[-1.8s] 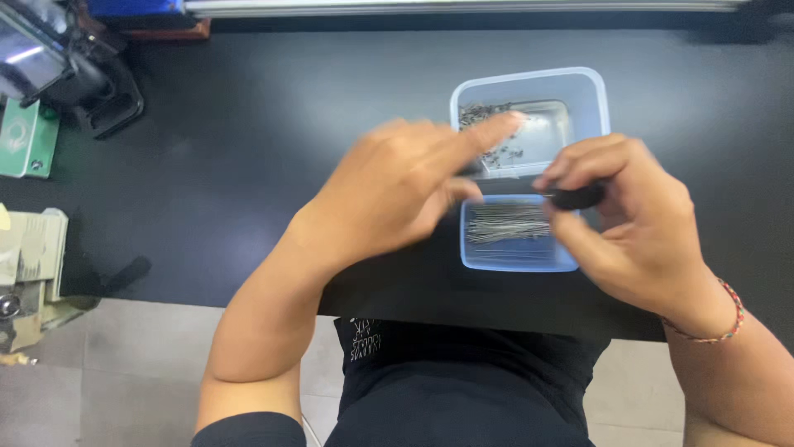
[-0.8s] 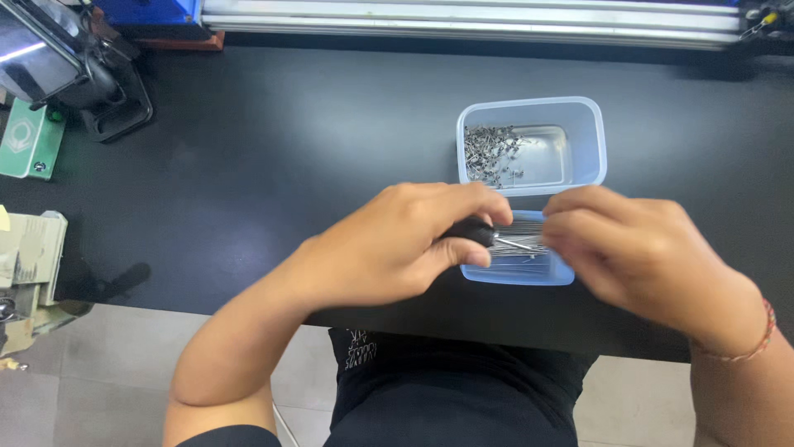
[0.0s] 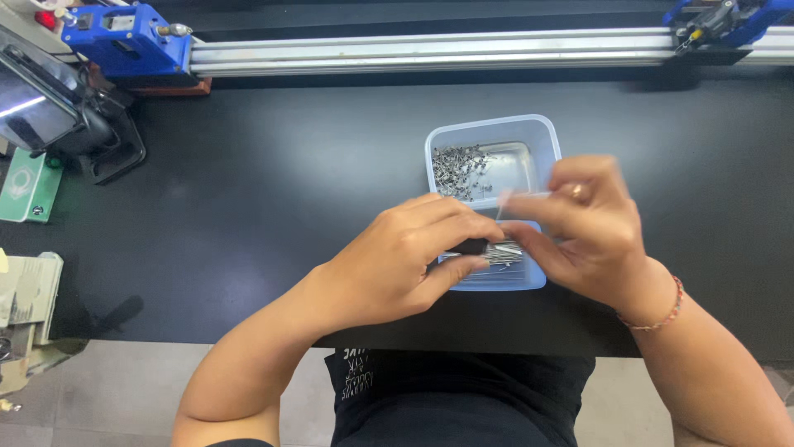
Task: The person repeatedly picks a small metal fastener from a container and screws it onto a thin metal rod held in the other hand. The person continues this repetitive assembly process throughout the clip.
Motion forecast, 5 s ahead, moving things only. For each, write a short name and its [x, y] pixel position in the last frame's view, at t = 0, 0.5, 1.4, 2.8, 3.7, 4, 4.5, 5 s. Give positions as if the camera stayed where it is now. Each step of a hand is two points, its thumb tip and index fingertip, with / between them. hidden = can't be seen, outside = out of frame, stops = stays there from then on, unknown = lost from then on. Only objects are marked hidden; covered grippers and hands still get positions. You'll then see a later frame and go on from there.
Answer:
black-handled tool with metal shaft: [471, 246] [458, 213] hidden [467, 229] [407, 178] [431, 186] [440, 239] [461, 256]
black oval twisting knob: hidden [514, 212] [521, 229] [517, 230] [545, 210] [558, 220] [581, 238] hidden
thin metal wire: [500, 214] hidden hidden [486, 224] hidden hidden hidden hidden
thin metal wire: hidden hidden hidden hidden hidden hidden [528, 230] [496, 251]
left hand: [485, 261]/[499, 239] [456, 212]/[464, 201] [461, 215]/[502, 205] [470, 221]/[483, 174] [398, 188]/[428, 130] [433, 203]/[450, 146] [455, 258]/[463, 233] [471, 282]/[491, 255]
right hand: [511, 224]/[509, 202] [523, 226]/[527, 203] [543, 196]/[532, 280] [517, 242]/[517, 215] [531, 215]/[548, 207] [518, 260]/[517, 271] [528, 217]/[533, 226] [500, 239]/[502, 246]

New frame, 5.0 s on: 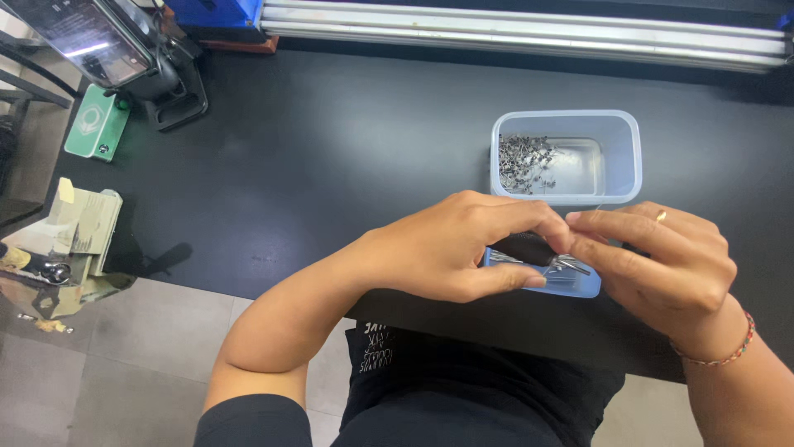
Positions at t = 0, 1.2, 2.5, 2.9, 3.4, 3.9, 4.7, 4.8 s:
black-handled tool with metal shaft: [527, 251] [526, 209] [509, 202] [515, 211] [514, 211] [514, 212] [511, 226] [511, 227]
black oval twisting knob: hidden [583, 216] [574, 226] [579, 231] [578, 232] [580, 233] [611, 241] [615, 242]
thin metal wire: [564, 251] hidden [546, 241] [558, 232] hidden hidden hidden hidden
left hand: [535, 279]/[562, 254] [511, 198]/[537, 193] [529, 206]/[557, 199] [513, 208]/[558, 202] [503, 205]/[558, 203] [499, 207]/[567, 208] [477, 142]/[503, 135] [478, 132]/[506, 125]
right hand: [568, 240]/[570, 247] [582, 239]/[603, 217] [565, 257]/[591, 209] [618, 204]/[570, 218] [617, 208]/[567, 217] [614, 210]/[572, 267] [553, 239]/[568, 239] [535, 263]/[567, 266]

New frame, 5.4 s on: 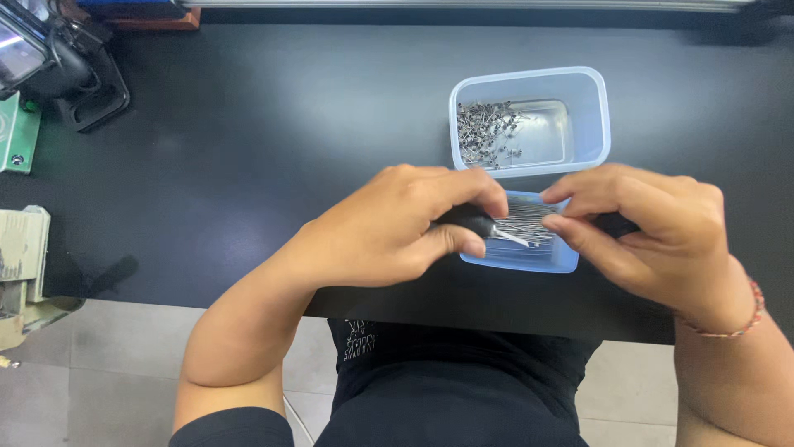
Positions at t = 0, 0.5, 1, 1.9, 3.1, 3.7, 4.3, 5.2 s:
black-handled tool with metal shaft: [471, 225] [500, 238] [491, 195] [492, 206] [503, 210] [475, 202] [487, 205] [493, 202]
black oval twisting knob: [614, 225] [592, 218] [572, 212] [546, 207] [548, 211] [554, 216] [555, 210] [586, 216]
thin metal wire: hidden [540, 227] [498, 152] [525, 225] [516, 209] [517, 208] [519, 208] [524, 204]
left hand: [473, 243]/[492, 221] [513, 275]/[532, 240] [482, 186]/[499, 179] [507, 213]/[503, 186] [498, 193]/[537, 148] [476, 189]/[540, 187] [504, 234]/[523, 110] [501, 218]/[525, 149]
right hand: [546, 217]/[568, 220] [531, 226]/[537, 229] [551, 227]/[577, 212] [545, 237]/[543, 183] [581, 186]/[547, 257] [580, 173]/[570, 265] [528, 230]/[546, 192] [536, 214]/[537, 192]

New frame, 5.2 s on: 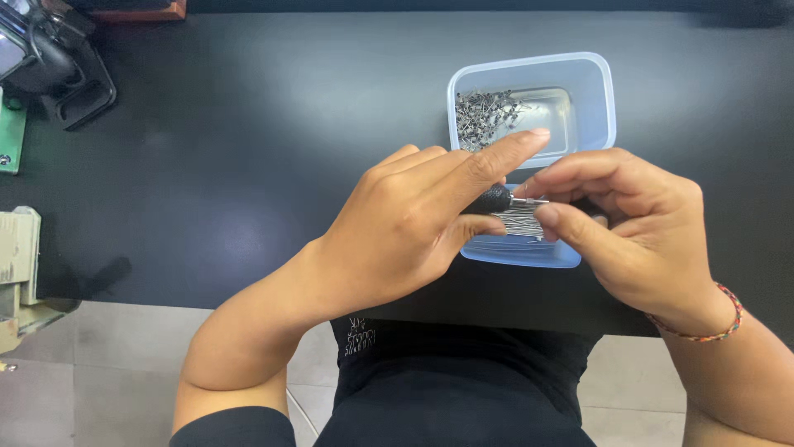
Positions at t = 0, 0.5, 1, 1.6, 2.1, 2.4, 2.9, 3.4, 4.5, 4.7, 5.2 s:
black-handled tool with metal shaft: [494, 199] [457, 137] [452, 142] [470, 228] [497, 248] [487, 200] [493, 198] [496, 202] [506, 210] [481, 199] [477, 201]
black oval twisting knob: [591, 211] hidden hidden [634, 232] [614, 218] [602, 210] [546, 198] [554, 203] [556, 209] stops
thin metal wire: hidden hidden hidden hidden [537, 231] [534, 233] [530, 236] [526, 239] [521, 209] [520, 205] [518, 195]
left hand: [502, 214]/[527, 143] [440, 142]/[466, 106] [416, 153]/[466, 133] [479, 251]/[506, 215] [518, 278]/[537, 254] [498, 221]/[509, 191] [485, 184]/[503, 179] [506, 201]/[508, 186] [494, 190]/[532, 154] [473, 187]/[539, 188] [475, 188]/[545, 183]
right hand: [539, 210]/[540, 186] [528, 221]/[550, 209] [558, 216]/[564, 249] [569, 209]/[565, 212] [552, 220]/[545, 223] [590, 226]/[592, 202] [561, 220]/[559, 193] [557, 243]/[549, 180] [543, 222]/[569, 183] [583, 164]/[577, 260] [583, 165]/[577, 268]

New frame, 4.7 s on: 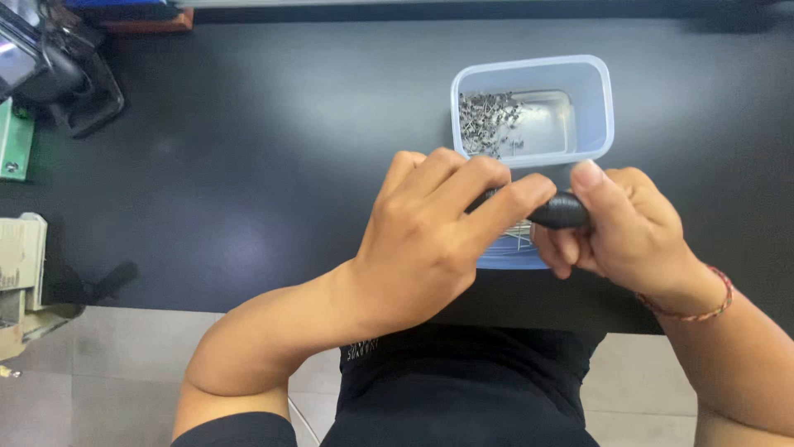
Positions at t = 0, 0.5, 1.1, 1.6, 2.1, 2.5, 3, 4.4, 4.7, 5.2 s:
black-handled tool with metal shaft: [484, 197] [480, 200] [473, 178] [453, 142] [472, 181] [496, 241] [500, 232] [522, 209] [469, 186] [472, 188]
black oval twisting knob: [560, 210] [559, 211] [563, 188] hidden hidden hidden [614, 199] [564, 208] [551, 198] [549, 198]
thin metal wire: [521, 204] [519, 194] [517, 182] hidden hidden hidden hidden hidden hidden hidden
thin metal wire: hidden hidden hidden hidden hidden [527, 248] [542, 197] [532, 209] [520, 225] hidden
left hand: [475, 186]/[540, 187] [478, 187]/[546, 182] [488, 208]/[519, 94] [460, 164]/[484, 92] [458, 195]/[513, 155] [518, 289]/[527, 237] [514, 254]/[536, 229] [520, 200]/[551, 174] [479, 176]/[517, 174] [476, 184]/[518, 176]
right hand: [582, 163]/[577, 257] [582, 165]/[577, 266] [534, 205]/[560, 175] [513, 230]/[538, 246] [536, 235]/[551, 235] [545, 225]/[547, 237] [552, 202]/[543, 207] [589, 167]/[572, 262] [546, 247]/[576, 173] [557, 234]/[589, 148]

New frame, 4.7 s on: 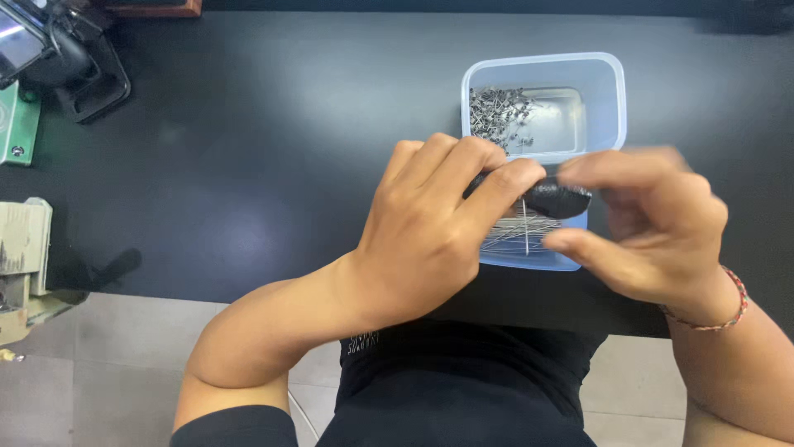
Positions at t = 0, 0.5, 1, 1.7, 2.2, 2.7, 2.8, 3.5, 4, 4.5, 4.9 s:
black-handled tool with metal shaft: [476, 185] [479, 188] [481, 190] hidden hidden [471, 153] [473, 179] [504, 228] [505, 195] stops
black oval twisting knob: [558, 199] [556, 199] [555, 204] [567, 209] [625, 183] hidden hidden hidden [615, 201] [543, 192] [558, 198]
thin metal wire: hidden hidden hidden hidden hidden hidden hidden [556, 204] [534, 177] [514, 151] [538, 216]
left hand: [488, 176]/[526, 174] [484, 184]/[526, 177] [465, 186]/[524, 182] [515, 194]/[556, 149] [501, 181]/[534, 123] [471, 163]/[495, 113] [476, 198]/[500, 158] [519, 254]/[526, 221] [492, 192]/[515, 176] [493, 196]/[514, 173] [507, 207]/[521, 179]
right hand: [552, 248]/[584, 174] [564, 235]/[598, 149] [573, 226]/[583, 170] [539, 232]/[571, 186] [596, 190]/[630, 186] [538, 203]/[569, 234] [559, 213]/[566, 215] [539, 213]/[539, 219] [604, 216]/[589, 207] [554, 210]/[557, 183] [558, 240]/[552, 176]

